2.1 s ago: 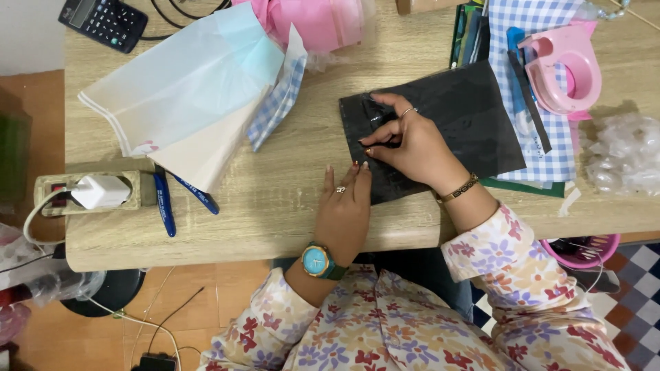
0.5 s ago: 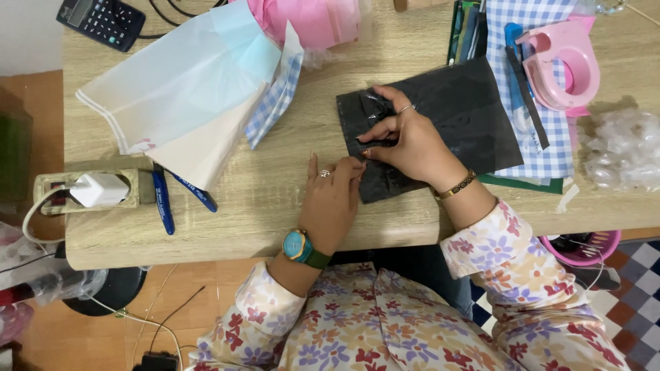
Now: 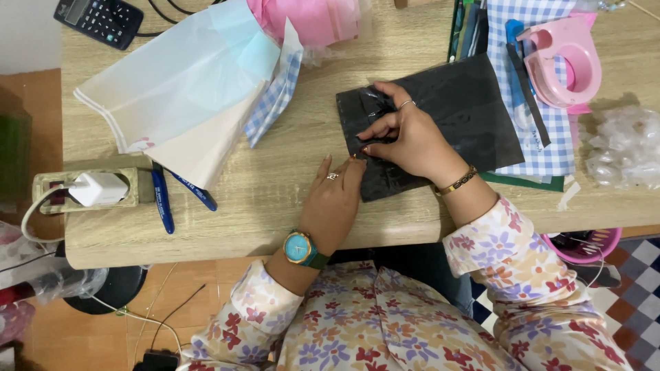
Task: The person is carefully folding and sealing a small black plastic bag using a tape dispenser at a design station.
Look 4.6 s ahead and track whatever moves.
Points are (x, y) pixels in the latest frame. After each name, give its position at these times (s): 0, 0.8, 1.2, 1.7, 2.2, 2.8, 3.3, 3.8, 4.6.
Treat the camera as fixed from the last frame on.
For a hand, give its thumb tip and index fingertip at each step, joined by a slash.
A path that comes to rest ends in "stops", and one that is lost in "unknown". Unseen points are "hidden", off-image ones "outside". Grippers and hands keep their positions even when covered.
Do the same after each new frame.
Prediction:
right hand: (366, 155)/(373, 89) (371, 131)/(366, 123) (368, 152)/(366, 152) (368, 150)/(365, 151) (369, 154)/(368, 150) (369, 158)/(371, 159) (370, 157)/(369, 153) (369, 159)/(367, 151) (371, 154)/(368, 113)

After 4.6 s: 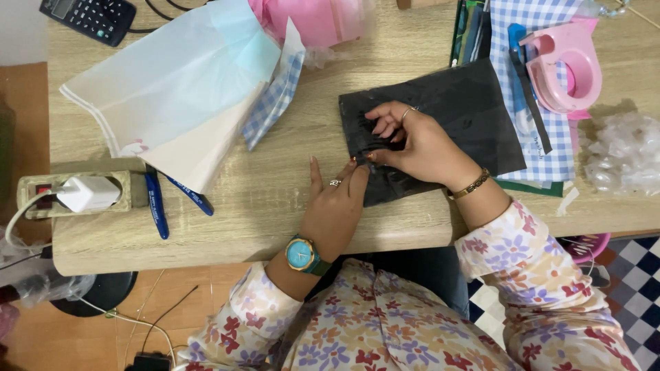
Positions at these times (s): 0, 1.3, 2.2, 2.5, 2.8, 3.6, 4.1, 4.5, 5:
black plastic bag: (433, 132) (433, 133) (434, 133) (433, 134) (432, 135) (435, 123) (449, 132) stops
left hand: (356, 180)/(363, 171) (357, 180)/(350, 162) (357, 181)/(353, 157) (357, 182)/(353, 151) (358, 181)/(354, 153) (394, 178)/(383, 112) (407, 184)/(393, 128) (392, 160)/(382, 128) (398, 173)/(378, 128)
right hand: (372, 158)/(370, 117) (367, 160)/(373, 114) (372, 169)/(368, 128) (370, 160)/(374, 124) (388, 135)/(382, 112) (427, 153)/(418, 126) (454, 138)/(450, 106) (455, 149)/(450, 109) (458, 145)/(452, 105)

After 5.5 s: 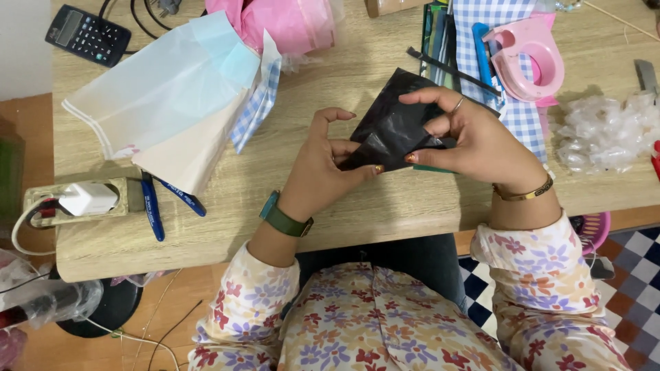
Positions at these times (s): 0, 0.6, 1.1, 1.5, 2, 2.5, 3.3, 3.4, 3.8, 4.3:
black plastic bag: (417, 122) (387, 118) (357, 113) (361, 109) (359, 107) (358, 110) (358, 111) (358, 111) (357, 113) (343, 120)
left hand: (380, 172)/(354, 120) (355, 158)/(340, 119) (357, 207)/(364, 177) (360, 171)/(363, 139) (366, 178)/(371, 136) (365, 180)/(370, 138) (365, 180)/(371, 137) (366, 179)/(371, 137) (365, 180)/(371, 138) (386, 166)/(367, 140)
right hand: (415, 162)/(405, 104) (414, 155)/(391, 122) (418, 118)/(379, 121) (385, 161)/(380, 145) (385, 161)/(383, 150) (377, 157)/(376, 148) (381, 172)/(381, 166) (383, 170)/(383, 165) (380, 156)/(380, 146) (413, 151)/(392, 141)

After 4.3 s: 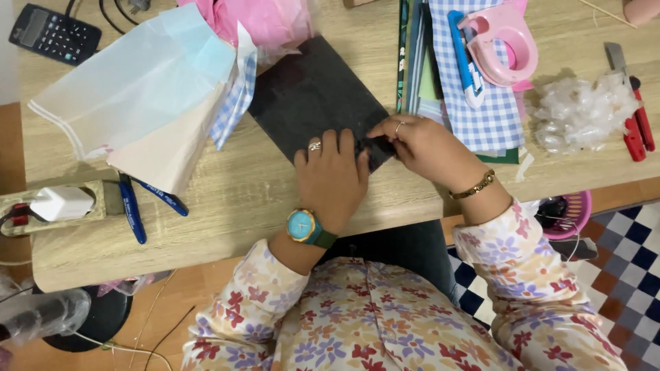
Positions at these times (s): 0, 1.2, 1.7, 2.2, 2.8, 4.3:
black plastic bag: (321, 111) (314, 135) stops
pink tape dispenser: (500, 43) (508, 36) (440, 56) (396, 129) (384, 143) (380, 170)
left hand: (366, 156)/(347, 131) (451, 104)/(437, 68) (450, 65)/(442, 10) (419, 129)/(402, 77) (403, 144)/(395, 92) (396, 175)/(408, 125)
right hand: (392, 140)/(371, 131) (481, 72)/(503, 48) (445, 109)/(449, 76) (395, 94)/(396, 90) (396, 85)/(400, 81) (403, 124)/(405, 115)

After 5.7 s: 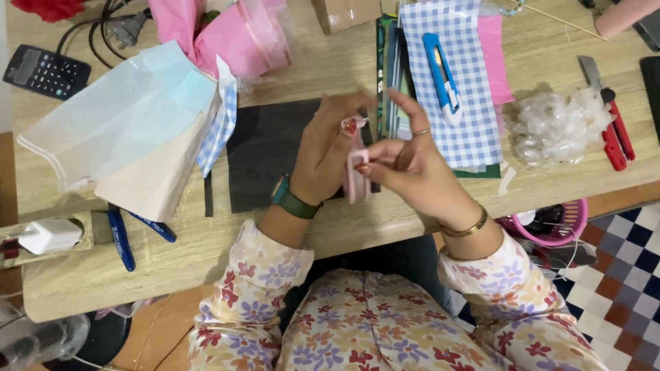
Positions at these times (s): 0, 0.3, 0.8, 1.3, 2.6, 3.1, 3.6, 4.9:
black plastic bag: (297, 154) (302, 150) (304, 161) (318, 169) (342, 153) (341, 139) (344, 138) (364, 140)
pink tape dispenser: (357, 160) (466, 80) (473, 81) stops
left hand: (350, 126)/(375, 101) (337, 161)/(327, 119) (336, 177)/(314, 130) (310, 120)/(304, 114) (291, 177)/(289, 163) (297, 162)/(290, 149) (290, 149)/(284, 144) (297, 192)/(303, 179)
right hand: (362, 174)/(393, 90) (453, 86)/(524, 22) (377, 180)/(373, 95) (380, 130)/(396, 47) (326, 152)/(310, 143) (328, 171)/(305, 160) (317, 161)/(306, 131) (345, 171)/(318, 132)

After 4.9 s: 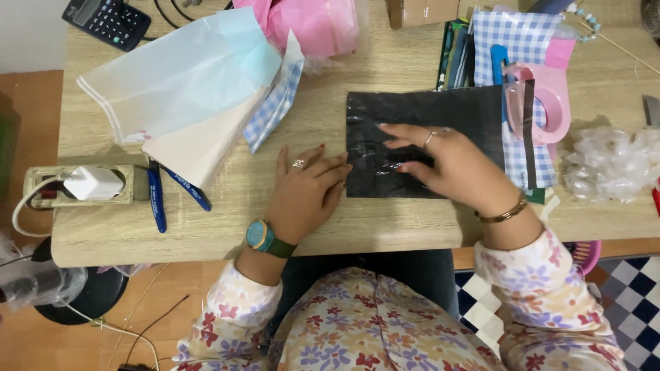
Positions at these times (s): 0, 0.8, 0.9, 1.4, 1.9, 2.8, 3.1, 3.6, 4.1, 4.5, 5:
left hand: (342, 184)/(350, 171) (349, 181)/(352, 174) (349, 181)/(352, 172) (348, 177)/(351, 169) (347, 184)/(357, 155) (349, 183)/(353, 173) stops
right hand: (401, 171)/(382, 128) (369, 187)/(360, 148) (370, 186)/(363, 148) (370, 188)/(358, 164) (367, 187)/(355, 166) (373, 186)/(360, 170) (375, 179)/(371, 173) (361, 175)/(363, 172) stops

